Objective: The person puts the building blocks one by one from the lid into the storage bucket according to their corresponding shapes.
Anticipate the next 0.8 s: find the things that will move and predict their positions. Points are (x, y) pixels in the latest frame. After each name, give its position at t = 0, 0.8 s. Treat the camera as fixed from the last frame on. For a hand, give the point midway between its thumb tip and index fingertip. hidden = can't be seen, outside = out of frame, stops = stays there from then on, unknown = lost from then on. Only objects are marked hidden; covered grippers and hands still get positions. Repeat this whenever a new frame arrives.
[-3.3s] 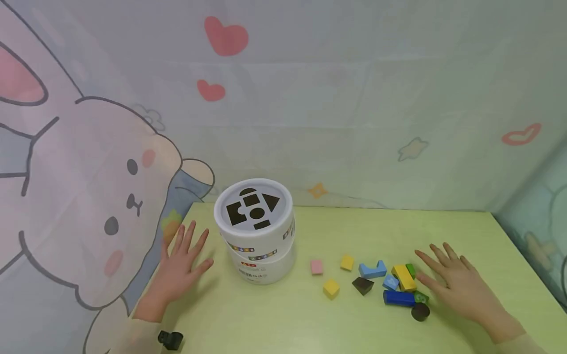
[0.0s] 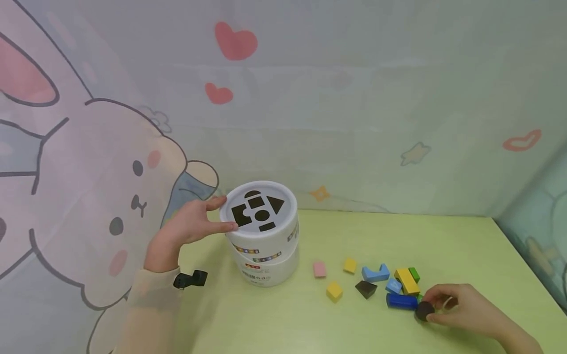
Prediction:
dark brown cylinder block: (424, 311) (409, 278)
right hand: (414, 302) (401, 272)

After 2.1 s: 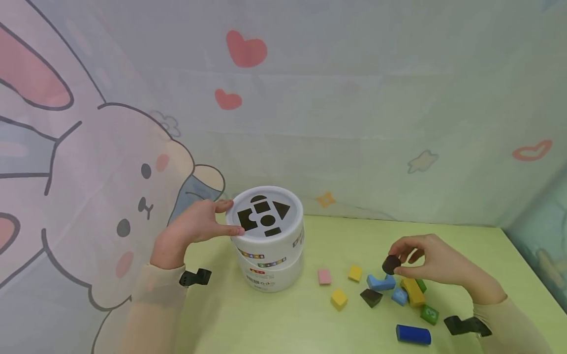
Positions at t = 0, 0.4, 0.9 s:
dark brown cylinder block: (391, 265) (353, 239) (315, 215)
right hand: (382, 258) (346, 236) (313, 212)

